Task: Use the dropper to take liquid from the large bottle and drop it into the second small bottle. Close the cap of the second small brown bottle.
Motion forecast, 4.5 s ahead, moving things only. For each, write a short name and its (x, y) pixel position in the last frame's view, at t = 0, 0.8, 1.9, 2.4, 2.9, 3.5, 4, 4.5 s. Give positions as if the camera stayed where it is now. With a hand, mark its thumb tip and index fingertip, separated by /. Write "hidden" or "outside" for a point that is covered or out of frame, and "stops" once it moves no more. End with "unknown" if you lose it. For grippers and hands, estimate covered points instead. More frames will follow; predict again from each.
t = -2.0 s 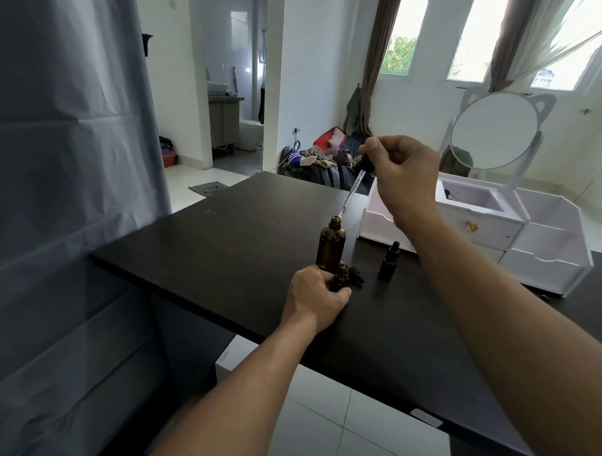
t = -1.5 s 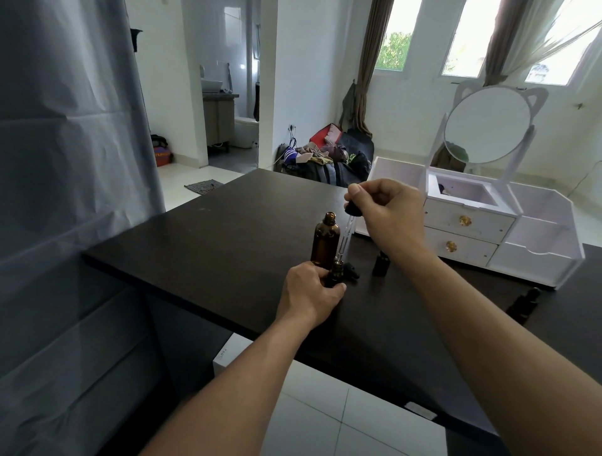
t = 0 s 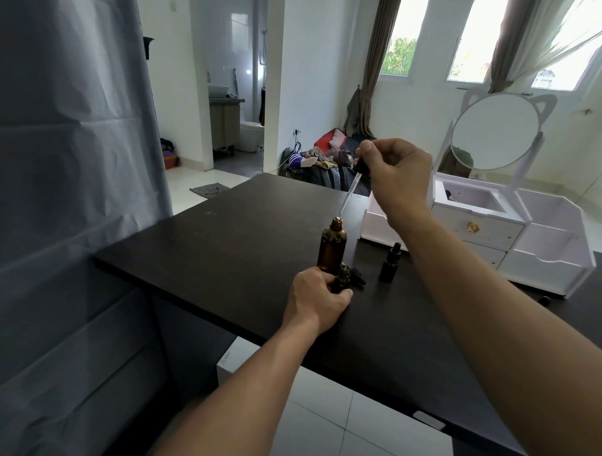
large glass dropper with black cap: (361, 168) (337, 223) stops
small black dropper cap: (357, 277) (357, 277) (385, 253) (367, 250) (345, 267) stops
right hand: (363, 141)/(360, 146) (335, 202)/(336, 201) (395, 248)/(383, 242) (378, 244)/(363, 241) (356, 262)/(337, 258) (341, 263)/(347, 259) (338, 266)/(349, 262) (342, 271)/(343, 263)

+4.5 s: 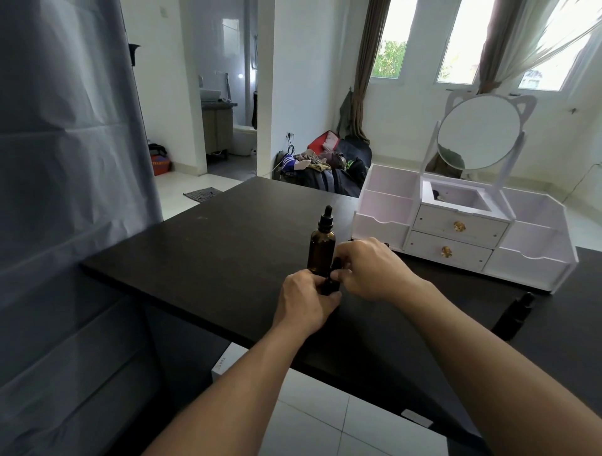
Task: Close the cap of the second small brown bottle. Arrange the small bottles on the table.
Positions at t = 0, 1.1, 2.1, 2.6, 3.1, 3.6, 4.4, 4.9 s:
small brown bottle: (329, 286) (330, 287) (371, 292) (415, 293) (423, 287) stops
small black dropper cap: (336, 267) (338, 269) (375, 275) (421, 276) (428, 270) stops
small brown bottle: (508, 325) (508, 325) (508, 325) (508, 325) (508, 325) (508, 325) (506, 321) (433, 315)
small black dropper cap: (523, 305) (523, 305) (523, 305) (523, 305) (523, 305) (523, 305) (515, 304) (439, 298)
left hand: (339, 290)/(333, 283) (343, 291)/(337, 289) (380, 295)/(366, 289) (424, 295)/(402, 288) (432, 294)/(408, 290) (461, 322)/(450, 315) (511, 326)/(495, 312) (441, 323)/(423, 306)
right hand: (331, 272)/(332, 265) (334, 274)/(333, 264) (402, 338)/(400, 302) (458, 370)/(451, 326) (508, 369)/(530, 338) (534, 345)/(544, 320) (531, 336)/(537, 314) (455, 342)/(446, 310)

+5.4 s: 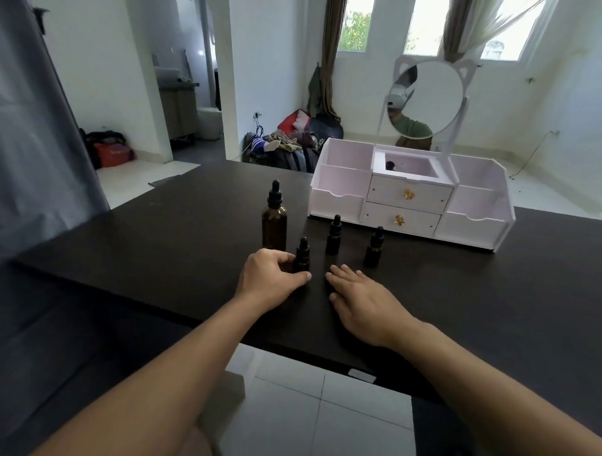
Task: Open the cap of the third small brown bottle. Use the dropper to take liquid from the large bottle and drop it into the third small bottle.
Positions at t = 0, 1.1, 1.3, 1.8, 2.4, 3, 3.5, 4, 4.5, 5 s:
small black dropper cap: (303, 250) (297, 245) (296, 244) (297, 245) (296, 236) (315, 251) (310, 252) (305, 255) stops
left hand: (312, 272)/(303, 262) (307, 269)/(298, 264) (306, 269)/(298, 263) (305, 269)/(297, 266) (306, 267)/(298, 264) (303, 268)/(293, 266) (302, 267)/(291, 263) (300, 262)/(287, 251) stops
right hand: (330, 292)/(323, 265) (294, 248)/(294, 246) (307, 251)/(286, 242) (305, 254)/(284, 247) (305, 240)/(285, 237) (308, 254)/(308, 246) (305, 259)/(307, 247) (267, 177)/(272, 180) stops

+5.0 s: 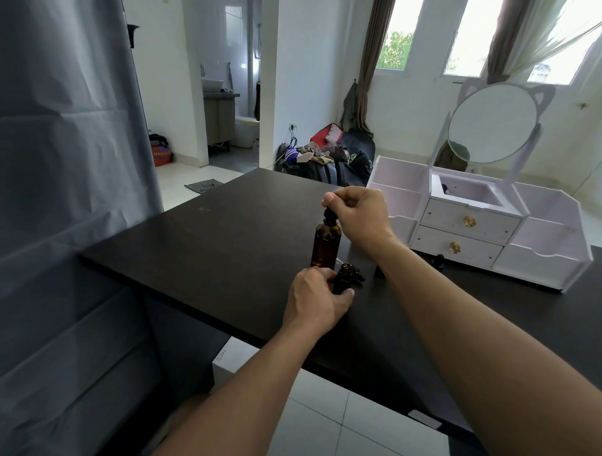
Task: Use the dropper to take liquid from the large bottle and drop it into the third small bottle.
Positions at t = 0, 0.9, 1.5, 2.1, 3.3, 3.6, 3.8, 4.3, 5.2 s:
large glass dropper with black cap: (331, 213) (362, 172) (360, 217) (363, 211) (333, 204) (332, 207) (331, 208) (331, 208) (368, 191)
right hand: (327, 193)/(325, 197) (358, 143)/(353, 151) (354, 194)/(350, 198) (356, 187)/(353, 192) (334, 186)/(324, 192) (332, 189)/(323, 194) (330, 190)/(322, 196) (328, 190)/(322, 195) (360, 163)/(362, 172)

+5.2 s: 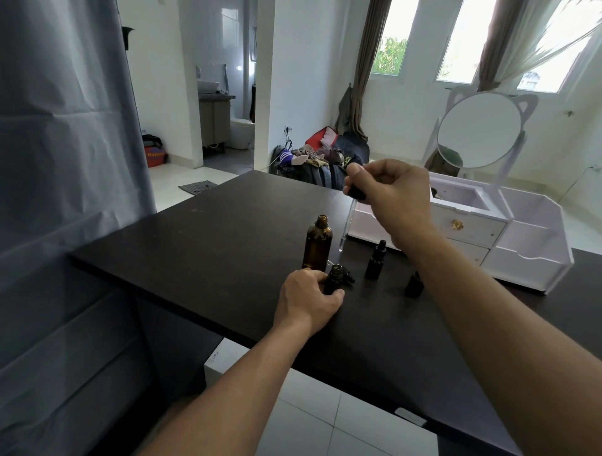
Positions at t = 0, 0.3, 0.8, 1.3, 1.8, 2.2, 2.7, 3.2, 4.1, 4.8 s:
large glass dropper with black cap: (357, 194) (353, 211) (351, 217) (357, 179) (332, 179) (324, 205) (323, 212) (323, 214) (334, 189) (364, 203)
right hand: (349, 166)/(351, 176) (344, 185)/(346, 192) (342, 192)/(344, 202) (352, 152)/(351, 158) (328, 155)/(324, 162) (323, 186)/(315, 191) (322, 193)/(314, 198) (323, 195)/(316, 200) (334, 166)/(330, 172) (360, 176)/(360, 185)

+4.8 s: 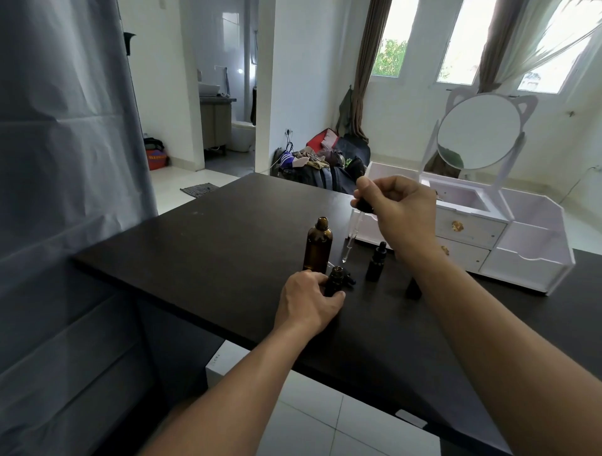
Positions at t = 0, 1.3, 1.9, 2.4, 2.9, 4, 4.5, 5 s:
large glass dropper with black cap: (364, 206) (355, 212) (341, 173) (324, 212) (323, 215) (353, 167) (361, 213) (355, 216)
right hand: (359, 179)/(359, 188) (349, 189)/(349, 196) (337, 146)/(337, 152) (322, 191)/(315, 198) (320, 194)/(316, 200) (352, 139)/(349, 146) (355, 187)/(356, 193) (348, 193)/(348, 198)

